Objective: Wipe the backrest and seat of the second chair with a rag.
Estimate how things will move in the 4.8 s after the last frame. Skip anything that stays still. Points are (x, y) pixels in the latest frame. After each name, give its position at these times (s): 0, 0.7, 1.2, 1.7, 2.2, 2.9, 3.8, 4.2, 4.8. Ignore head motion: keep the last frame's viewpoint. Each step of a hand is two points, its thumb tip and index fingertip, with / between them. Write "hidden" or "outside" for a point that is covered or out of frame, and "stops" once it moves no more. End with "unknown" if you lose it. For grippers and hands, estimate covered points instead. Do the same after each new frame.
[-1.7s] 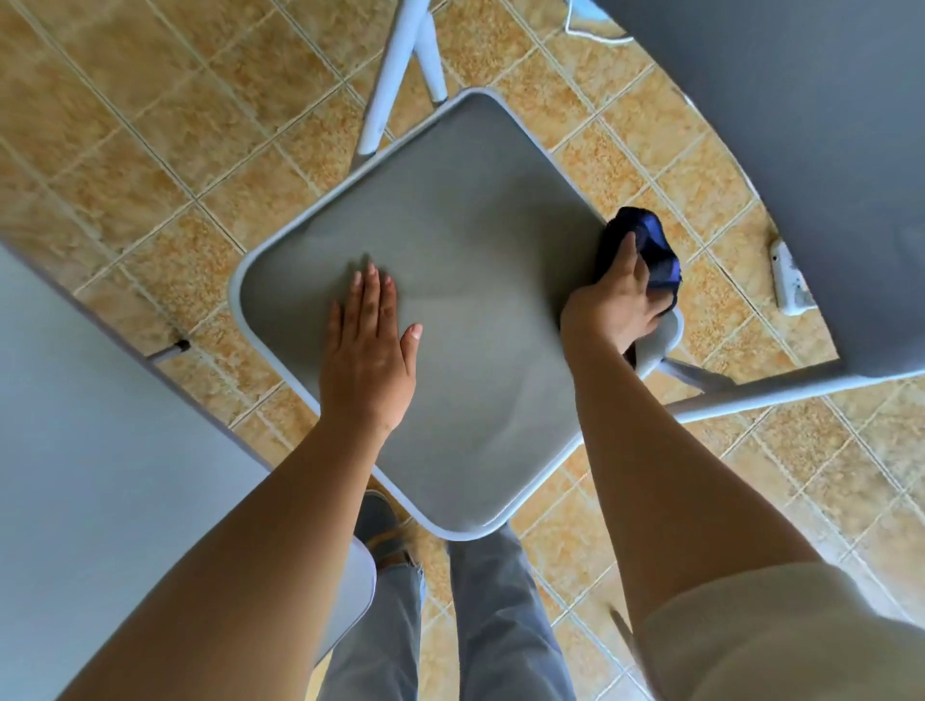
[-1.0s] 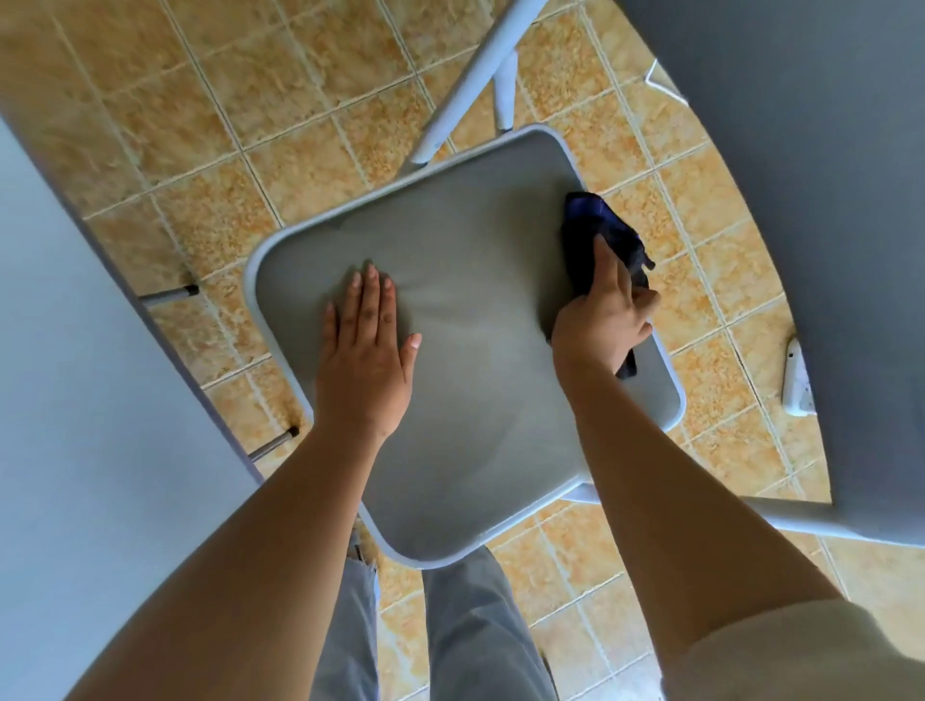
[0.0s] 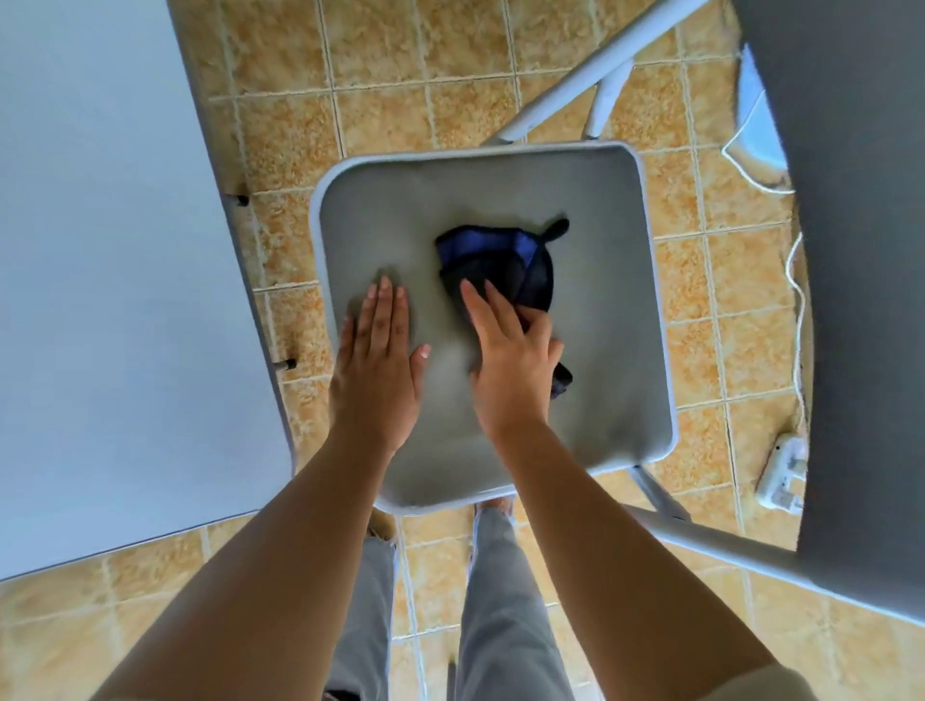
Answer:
dark blue rag: (502, 282) (487, 211) (449, 164) (538, 241) (426, 319) (525, 348) (628, 270) (493, 300) (587, 277)
left hand: (417, 342)/(389, 291) (414, 334)/(371, 293) (409, 363)/(365, 323) (408, 372)/(367, 331) (393, 384)/(344, 349) (422, 372)/(385, 329) stops
right hand: (493, 355)/(476, 287) (494, 285)/(460, 225) (451, 230)/(424, 163) (558, 308)/(531, 244) (465, 388)/(410, 338) (562, 423)/(531, 353) (631, 318)/(628, 261) (505, 377)/(469, 313) (569, 340)/(554, 270)

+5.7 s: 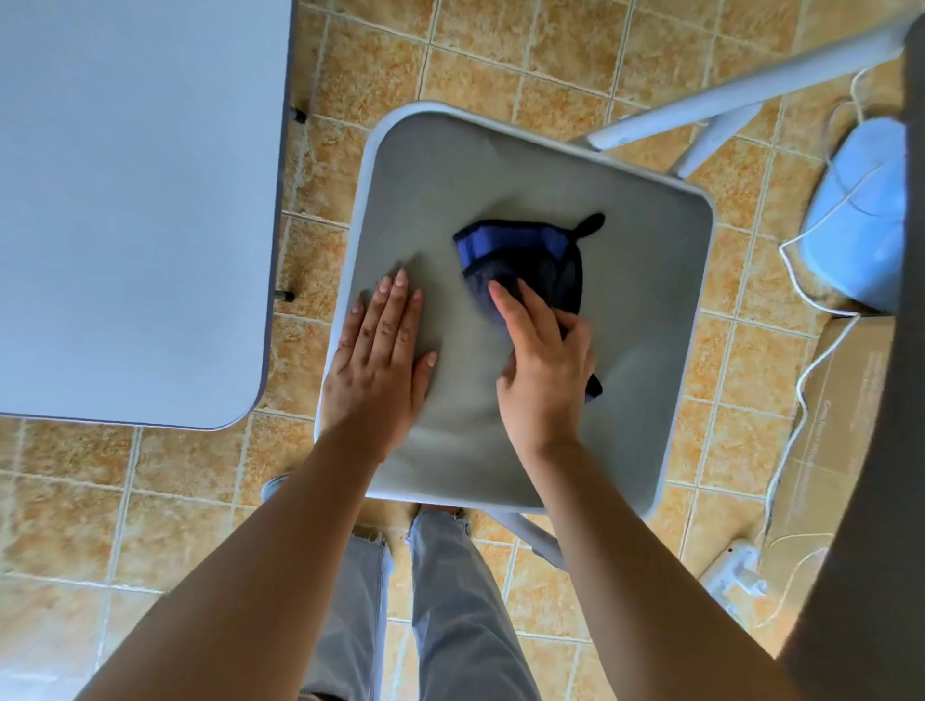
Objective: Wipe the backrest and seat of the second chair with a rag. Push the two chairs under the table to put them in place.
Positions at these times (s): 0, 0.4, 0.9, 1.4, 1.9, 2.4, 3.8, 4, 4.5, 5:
dark blue rag: (526, 275) (522, 159) (566, 295) (533, 347) (416, 271) (336, 450) (25, 299) stops
left hand: (424, 345)/(404, 289) (411, 366)/(388, 313) (402, 384)/(376, 327) (397, 390)/(374, 331) (362, 415)/(340, 353) (220, 412)/(201, 338) outside (176, 621)/outside outside outside
right hand: (536, 358)/(516, 285) (501, 236)/(491, 155) (572, 375)/(556, 298) (546, 421)/(542, 339) (424, 343)/(388, 273) (335, 508)/(330, 431) (200, 431)/(249, 314) (485, 520)/(538, 357) outside outside

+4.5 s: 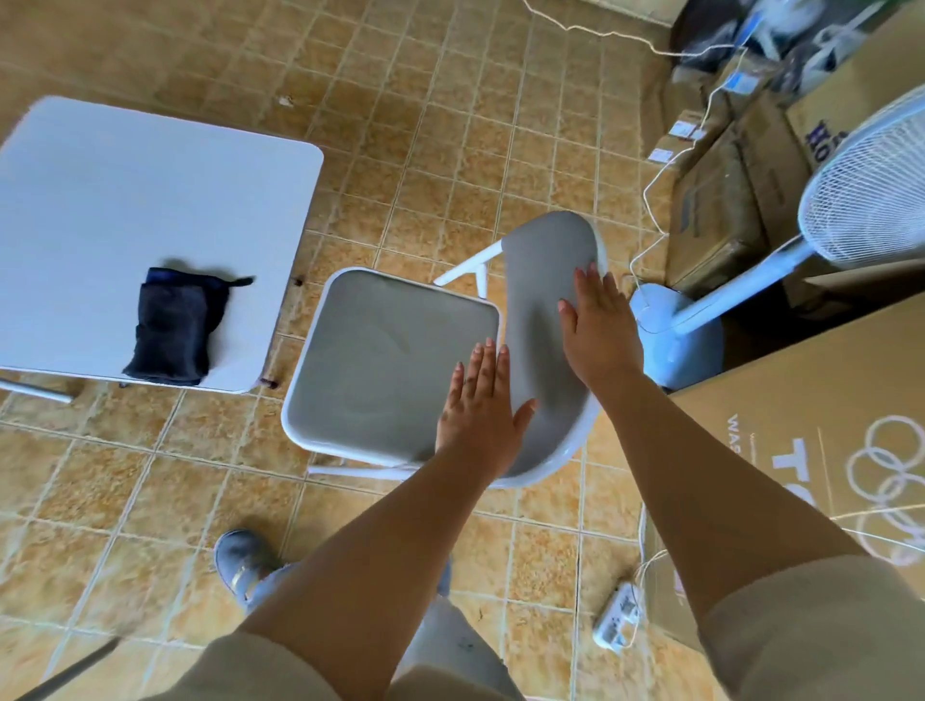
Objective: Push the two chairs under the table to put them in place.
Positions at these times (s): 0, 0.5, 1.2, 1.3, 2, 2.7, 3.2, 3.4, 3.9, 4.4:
left hand: (533, 394)/(496, 340) (594, 432)/(564, 364) (492, 367)/(468, 302) (478, 355)/(452, 291) (415, 306)/(386, 257) outside outside outside outside outside
right hand: (565, 303)/(582, 269) (589, 296)/(602, 255) (490, 243)/(508, 207) (474, 232)/(492, 195) (419, 192)/(439, 161) (96, 247)/(121, 212) outside outside outside outside

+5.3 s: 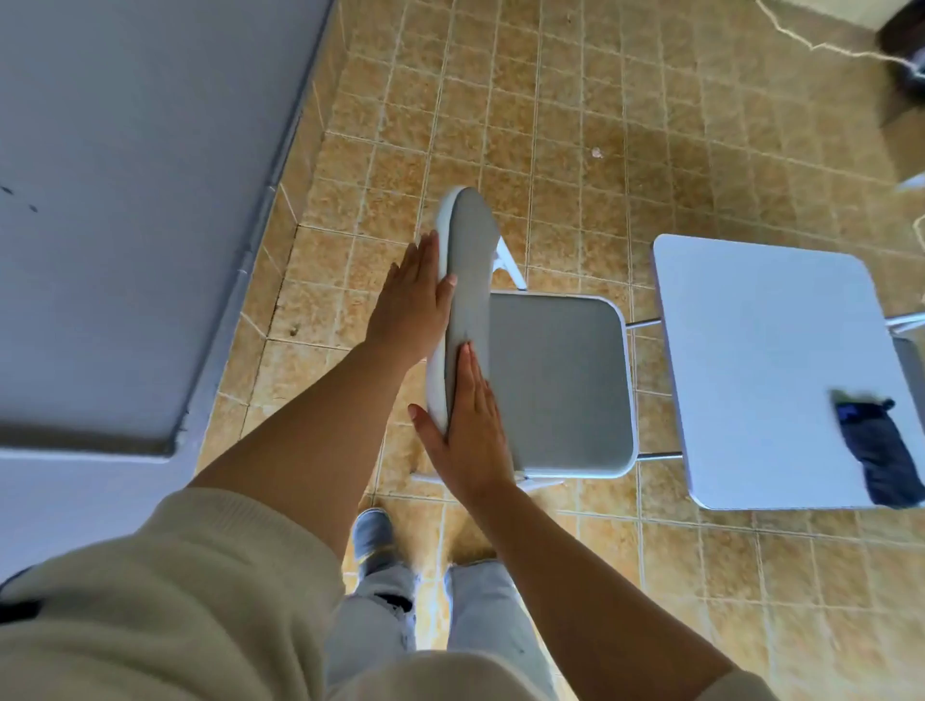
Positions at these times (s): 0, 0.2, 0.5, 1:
gray folding chair: (513, 369) (517, 368) (514, 365) (558, 360)
left hand: (447, 274)/(429, 233) (451, 269)/(435, 228) (459, 264)/(442, 222) (555, 256)/(539, 217)
right hand: (415, 401)/(465, 349) (423, 396)/(468, 346) (427, 394)/(469, 338) (528, 376)/(568, 328)

